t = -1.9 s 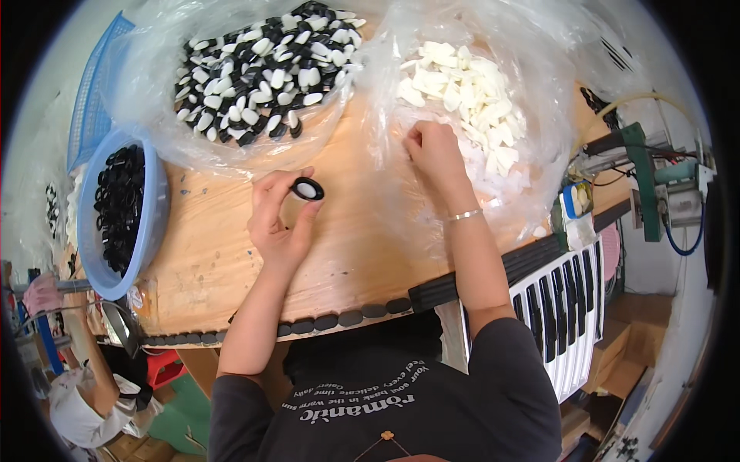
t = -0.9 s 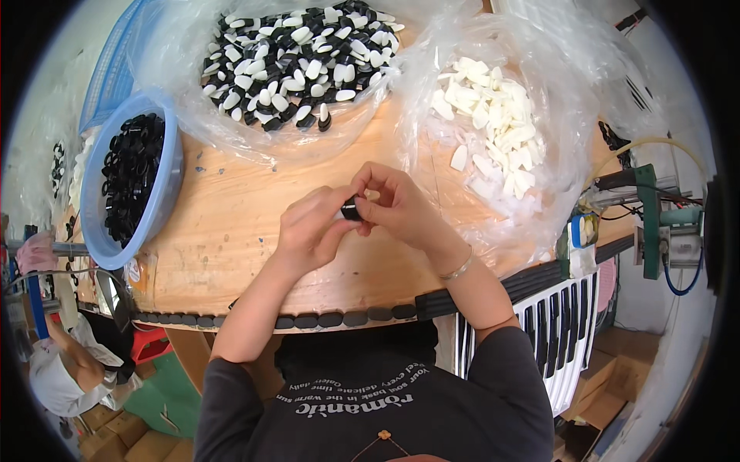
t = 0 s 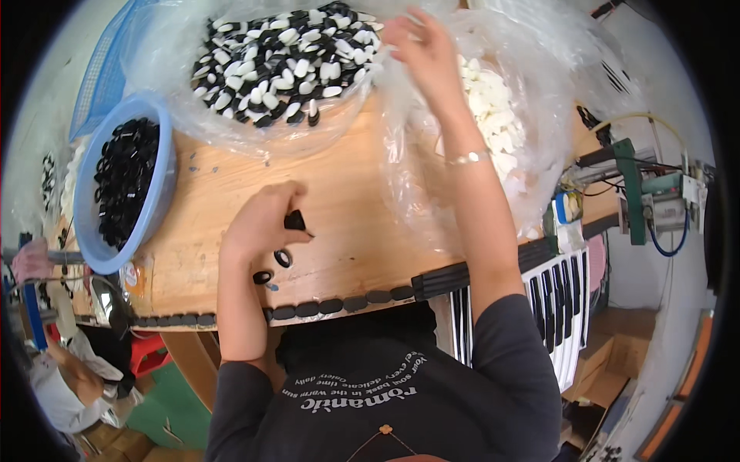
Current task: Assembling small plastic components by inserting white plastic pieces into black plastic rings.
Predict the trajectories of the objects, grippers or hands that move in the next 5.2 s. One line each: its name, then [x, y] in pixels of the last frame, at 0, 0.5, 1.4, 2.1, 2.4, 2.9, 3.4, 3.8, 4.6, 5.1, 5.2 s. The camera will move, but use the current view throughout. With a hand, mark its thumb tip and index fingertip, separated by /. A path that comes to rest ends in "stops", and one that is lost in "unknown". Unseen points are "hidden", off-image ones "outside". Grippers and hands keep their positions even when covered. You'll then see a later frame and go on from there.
black oval ring: [295, 221] [321, 184] [328, 195] [336, 168] [337, 166] [338, 174] [334, 174] [334, 180] [336, 188] stops
white oblong plastic piece: hidden [450, 131] [344, 196] [355, 166] [350, 167] [343, 177] [337, 176] [340, 180] [338, 189] stops
left hand: [304, 233]/[302, 195] [330, 197]/[320, 176] [338, 207]/[332, 173] [325, 180]/[324, 175] [327, 180]/[325, 170] [326, 185]/[326, 178] [325, 184]/[325, 175] [324, 187]/[326, 179] [323, 196]/[330, 185] stops
right hand: [388, 34]/[406, 24] [446, 143]/[456, 144] [341, 197]/[335, 188] [339, 175]/[337, 162] [346, 170]/[365, 146] [340, 187]/[352, 178] [342, 186]/[349, 175] [343, 188]/[347, 176] [344, 199]/[347, 189] stops

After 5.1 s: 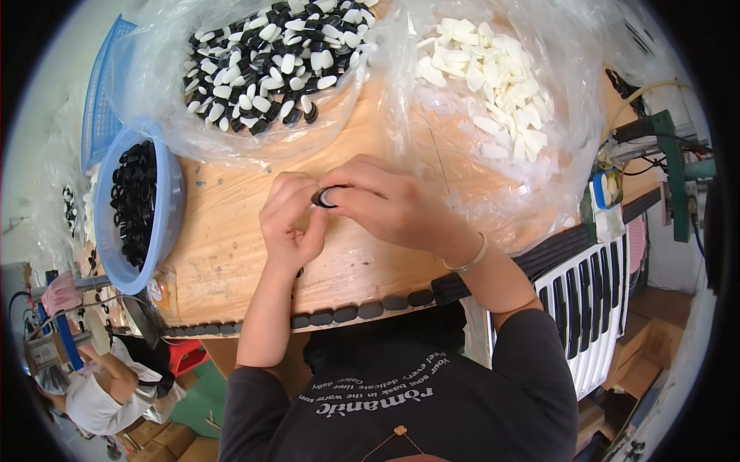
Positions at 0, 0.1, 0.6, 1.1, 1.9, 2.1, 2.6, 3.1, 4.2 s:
black oval ring: [327, 196] [328, 197] [326, 187] [298, 185] [322, 191] [335, 194] [318, 191] [332, 197] [323, 178]
white oblong plastic piece: [328, 198] [328, 198] [326, 187] [299, 185] [322, 191] [334, 194] hidden hidden [322, 179]
small translucent oval cap: hidden hidden hidden hidden hidden [346, 191] [321, 192] hidden hidden
left hand: [320, 204]/[321, 190] [320, 203]/[321, 188] [331, 195]/[309, 167] [314, 198]/[286, 168] [340, 201]/[314, 176] [344, 200]/[317, 181] [331, 198]/[303, 179] [334, 199]/[320, 181] [331, 191]/[310, 169]
right hand: [338, 209]/[338, 199] [339, 209]/[338, 201] [330, 209]/[336, 190] [461, 116]/[460, 107] [444, 107]/[442, 97] [366, 171]/[372, 162] [333, 206]/[332, 200] [334, 198]/[324, 181] [434, 122]/[435, 109]

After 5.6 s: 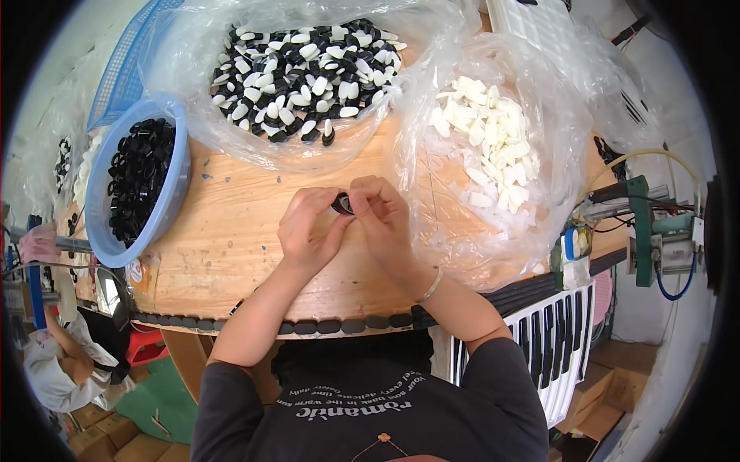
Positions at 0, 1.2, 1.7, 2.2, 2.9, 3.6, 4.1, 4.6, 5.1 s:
right hand: [351, 199]/[355, 196] [348, 209]/[337, 187] [344, 209]/[334, 190] [351, 217]/[347, 200] [354, 214]/[357, 215] [353, 212]/[355, 210] [354, 212]/[357, 209] [351, 222]/[356, 215] [356, 225]/[361, 223]

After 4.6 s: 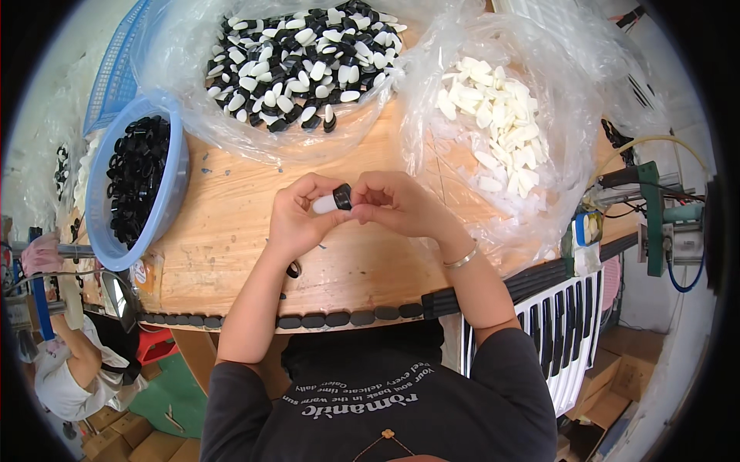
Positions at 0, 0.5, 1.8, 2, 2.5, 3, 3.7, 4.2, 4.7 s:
black oval ring: [342, 198] [347, 201] [345, 199] [344, 200] [346, 202] [353, 202] [357, 178] [351, 199] [354, 199]
small translucent oval cap: hidden hidden hidden hidden hidden hidden [357, 177] [346, 197] hidden
left hand: [350, 209]/[339, 185] [354, 221]/[347, 197] [350, 216]/[344, 192] [348, 217]/[343, 194] [350, 218]/[344, 196] [357, 223]/[350, 197] [342, 193]/[330, 166] [350, 207]/[345, 203] [346, 207]/[347, 202]
right hand: [356, 210]/[360, 203] [361, 213]/[366, 211] [364, 206]/[357, 200] [365, 209]/[360, 207] [364, 209]/[362, 211] [387, 179]/[383, 175] [351, 194]/[346, 159] [347, 209]/[345, 186] [353, 207]/[350, 188]

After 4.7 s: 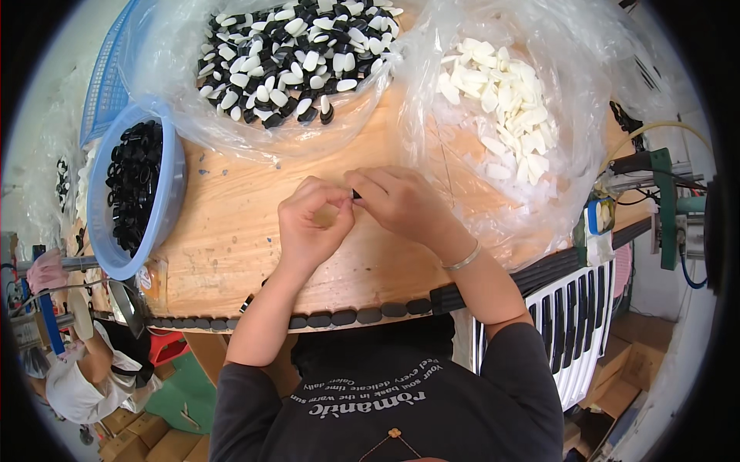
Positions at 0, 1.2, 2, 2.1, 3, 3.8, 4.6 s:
black oval ring: [355, 194] [365, 207] [366, 205] [366, 205] [362, 194] stops
white oblong plastic piece: hidden [384, 208] [383, 206] [383, 206] [376, 194] [384, 195] [386, 194]
left hand: [348, 203]/[348, 198] [347, 220]/[350, 217] [355, 214]/[353, 212] [355, 214]/[353, 213] [350, 199]/[350, 201] [354, 201]/[348, 187] [360, 210]/[352, 185]
right hand: [354, 203]/[350, 182] [359, 225]/[369, 211] [359, 221]/[371, 205] [358, 221]/[370, 204] [357, 205]/[370, 190] stops

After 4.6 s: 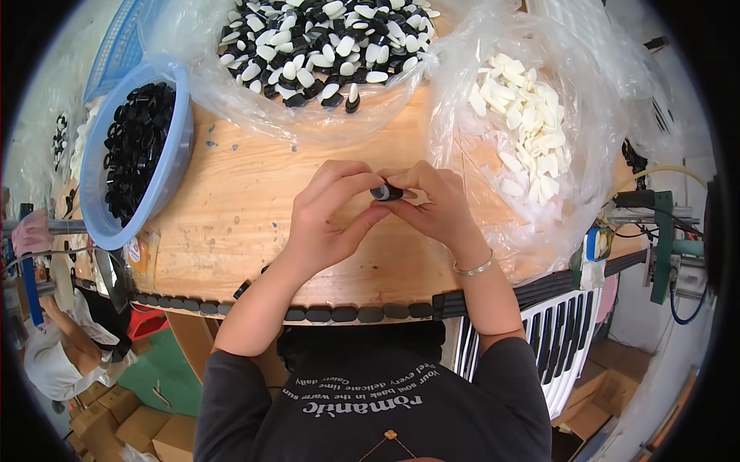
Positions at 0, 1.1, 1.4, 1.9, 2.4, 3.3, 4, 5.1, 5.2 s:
black oval ring: [386, 192] [383, 194] [384, 198] [387, 201] [386, 206] [394, 169] [371, 175] [362, 222] [359, 221]
white oblong plastic piece: [408, 194] [402, 197] [403, 201] [407, 206] [405, 208] [409, 177] [395, 178] [385, 216] [383, 216]
small translucent oval cap: [379, 192] [375, 192] [376, 197] [377, 200] [377, 205] hidden hidden [342, 344] [342, 353]
left hand: [380, 207]/[379, 180] [371, 207]/[370, 198] [369, 202]/[373, 200] [369, 204]/[372, 202] [368, 212]/[371, 212] [344, 153]/[346, 146] [322, 353]/[323, 348] [335, 351]/[336, 348] [334, 361]/[337, 358]
right hand: [375, 204]/[392, 184] [378, 209]/[385, 187] [379, 210]/[386, 192] [377, 218]/[402, 199] [379, 217]/[400, 201] [386, 180]/[399, 173] [372, 186]/[373, 169] [368, 244]/[357, 212] [363, 242]/[357, 212]

